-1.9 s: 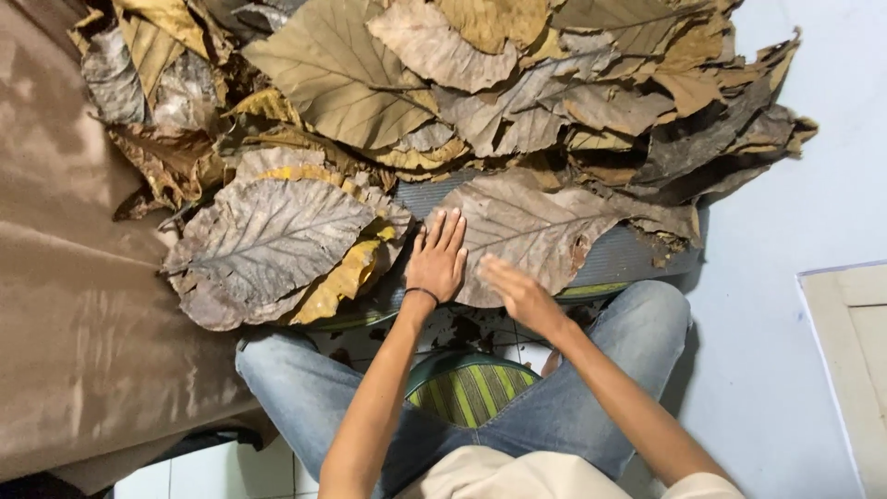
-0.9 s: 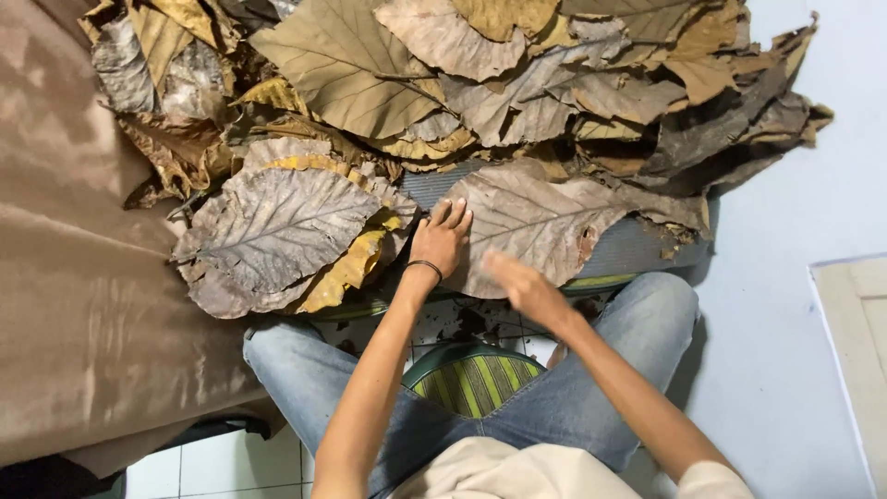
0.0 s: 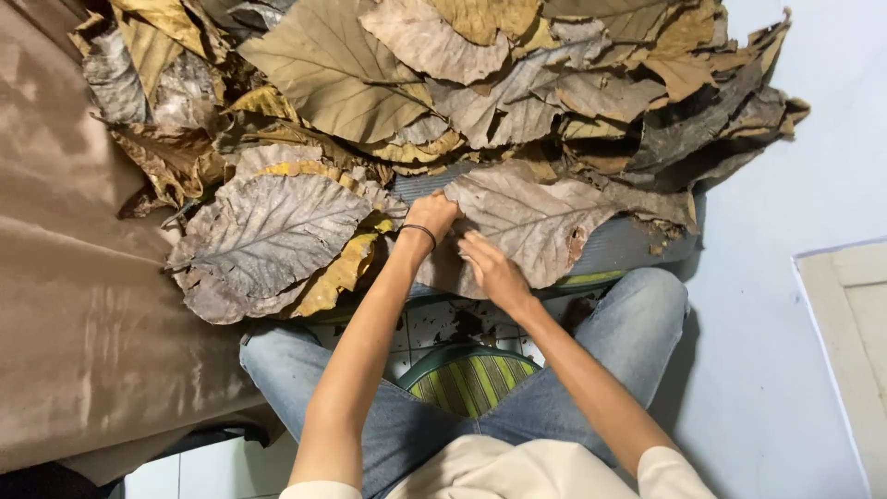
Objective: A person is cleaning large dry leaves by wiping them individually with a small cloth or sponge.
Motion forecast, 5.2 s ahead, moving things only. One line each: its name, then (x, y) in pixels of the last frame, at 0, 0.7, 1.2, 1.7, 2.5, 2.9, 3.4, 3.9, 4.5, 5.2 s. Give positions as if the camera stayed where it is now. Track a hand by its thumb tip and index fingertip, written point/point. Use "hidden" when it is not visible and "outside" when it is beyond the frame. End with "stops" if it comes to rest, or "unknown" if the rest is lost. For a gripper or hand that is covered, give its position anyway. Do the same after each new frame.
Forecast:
small greyish wiping cloth: (466, 244) (454, 274) (505, 235) (523, 240) (548, 224) (550, 226) (555, 236) (525, 237) (551, 205) (537, 211)
left hand: (451, 231)/(451, 211) (456, 235)/(454, 210) (453, 240)/(459, 210) (460, 241)/(460, 212) (460, 242)/(461, 212) (461, 242)/(460, 212) (461, 245)/(459, 215) stops
right hand: (465, 259)/(457, 243) (452, 291)/(443, 280) (511, 256)/(491, 238) (513, 249)/(506, 230) (563, 239)/(541, 223) (563, 245)/(539, 232) (564, 255)/(541, 242) (533, 257)/(504, 246) (552, 229)/(532, 209) (538, 230)/(517, 216)

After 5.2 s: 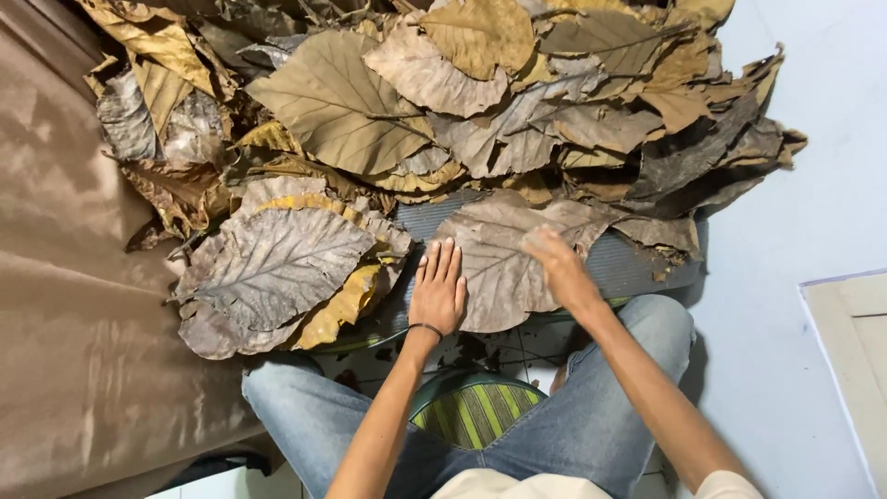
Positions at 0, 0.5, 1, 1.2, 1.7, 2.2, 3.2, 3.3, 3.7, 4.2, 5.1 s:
small greyish wiping cloth: (538, 238) (511, 252) (505, 248) (552, 220) (567, 217) (557, 218) (553, 223) (555, 238) (560, 221) (538, 239) (510, 216)
right hand: (540, 257)/(519, 244) (522, 281)/(497, 260) (517, 276)/(489, 258) (551, 239)/(536, 220) (565, 235)/(547, 221) (552, 242)/(534, 225) (562, 244)/(538, 226) (564, 260)/(539, 241) (569, 238)/(550, 220) (550, 257)/(523, 245) (519, 231)/(498, 217)

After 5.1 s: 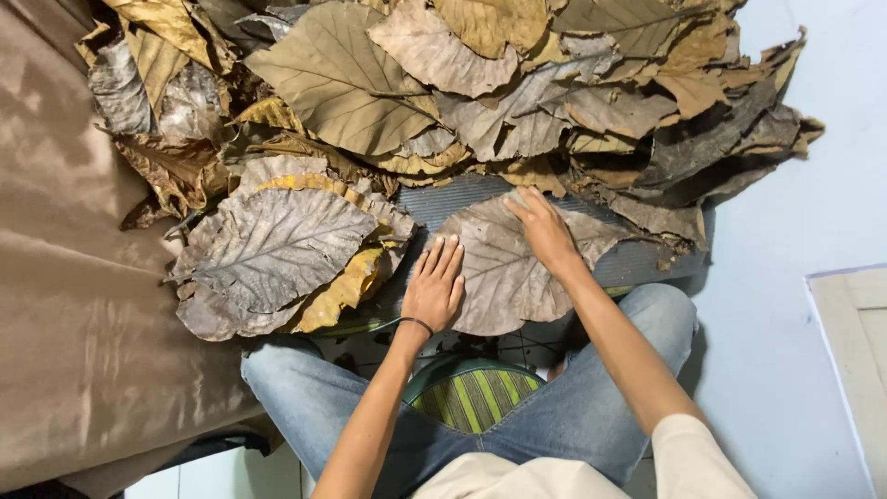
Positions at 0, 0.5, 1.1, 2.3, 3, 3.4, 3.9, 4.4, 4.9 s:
small greyish wiping cloth: (517, 201) (511, 225) (502, 227) (495, 230) (508, 218) (510, 245) (483, 212) (477, 207) (489, 239)
left hand: (463, 279)/(463, 248) (464, 279)/(464, 247) (463, 279)/(463, 247) (463, 278)/(463, 246) (463, 279)/(463, 247) (463, 279)/(463, 246) (462, 279)/(462, 246) (465, 270)/(463, 237) (464, 299)/(458, 265)
right hand: (526, 217)/(505, 202) (518, 248)/(494, 229) (507, 251)/(485, 230) (501, 250)/(480, 237) (517, 236)/(497, 222) (520, 266)/(496, 251) (498, 229)/(473, 213) (487, 223)/(467, 210) (501, 257)/(478, 246)

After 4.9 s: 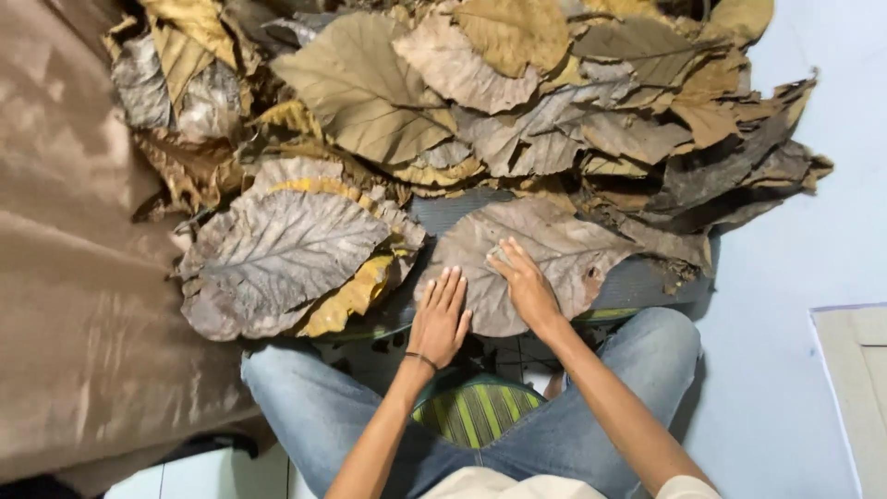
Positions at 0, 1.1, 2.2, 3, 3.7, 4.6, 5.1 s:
small greyish wiping cloth: (499, 254) (474, 236) (449, 234) (468, 268) (460, 286) (431, 269) (446, 275)
left hand: (472, 312)/(467, 278) (472, 314)/(462, 284) (465, 342)/(454, 304) (459, 344)/(454, 306) (449, 347)/(445, 311) (428, 346)/(422, 309) (428, 345)/(423, 308)
right hand: (510, 273)/(487, 260) (486, 262)/(460, 243) (459, 252)/(436, 240) (480, 286)/(452, 275) (473, 303)/(448, 294) (441, 287)/(420, 279) (447, 298)/(432, 287)

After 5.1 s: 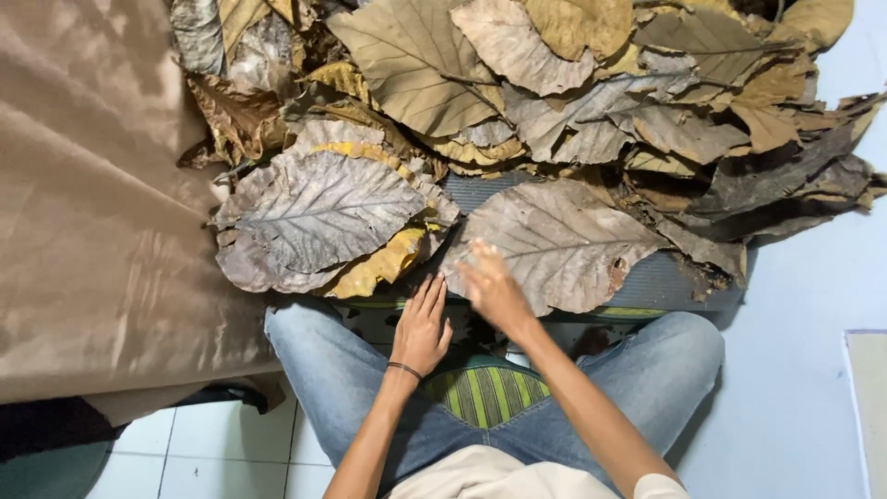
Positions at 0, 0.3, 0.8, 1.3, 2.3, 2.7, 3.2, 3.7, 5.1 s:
small greyish wiping cloth: (471, 255) (506, 223) (520, 223) (500, 222) (484, 222) (482, 231) (498, 227) (540, 193) (554, 212)
left hand: (446, 322)/(445, 285) (447, 323)/(445, 285) (445, 323)/(445, 285) (445, 324)/(446, 286) (450, 333)/(454, 292) (450, 336)/(452, 295) (467, 309)/(462, 280) (494, 292)/(482, 259) (492, 293)/(483, 258)
right hand: (470, 278)/(456, 265) (511, 249)/(492, 231) (529, 248)/(510, 230) (509, 247)/(487, 231) (494, 240)/(472, 230) (494, 254)/(469, 239) (509, 252)/(485, 239) (543, 211)/(528, 199) (558, 235)/(537, 216)

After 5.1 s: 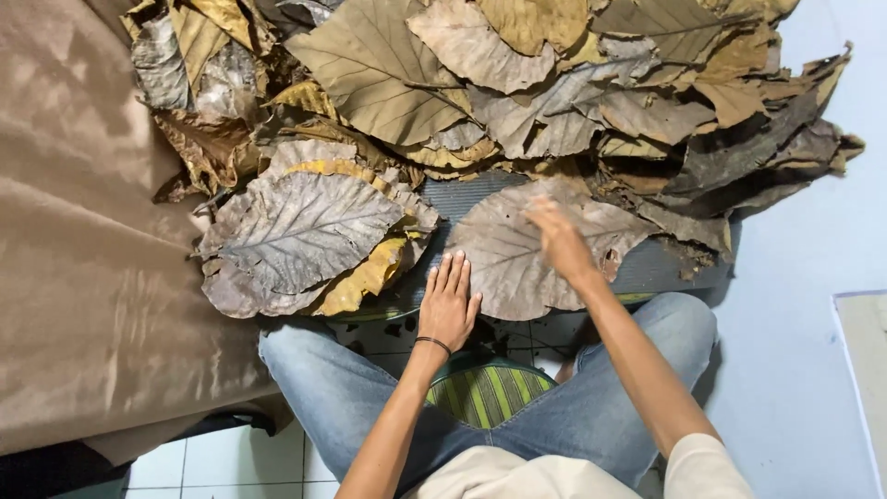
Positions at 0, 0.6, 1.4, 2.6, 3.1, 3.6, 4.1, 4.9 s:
large grey-brown dry leaf with a hole: (545, 247) (543, 250) (533, 252) stops
small greyish wiping cloth: (535, 209) (574, 226) (577, 227) (582, 218) (606, 220) (602, 227) (551, 227) (570, 215)
left hand: (481, 295)/(469, 262) (482, 295)/(470, 262) (505, 289)/(489, 254) (521, 292)/(515, 258) stops
right hand: (541, 232)/(519, 215) (579, 249)/(555, 233) (575, 245)/(560, 232) (574, 236)/(560, 221) (607, 229)/(596, 215) (599, 242)/(583, 230) (556, 253)/(531, 234) (569, 233)/(554, 218)

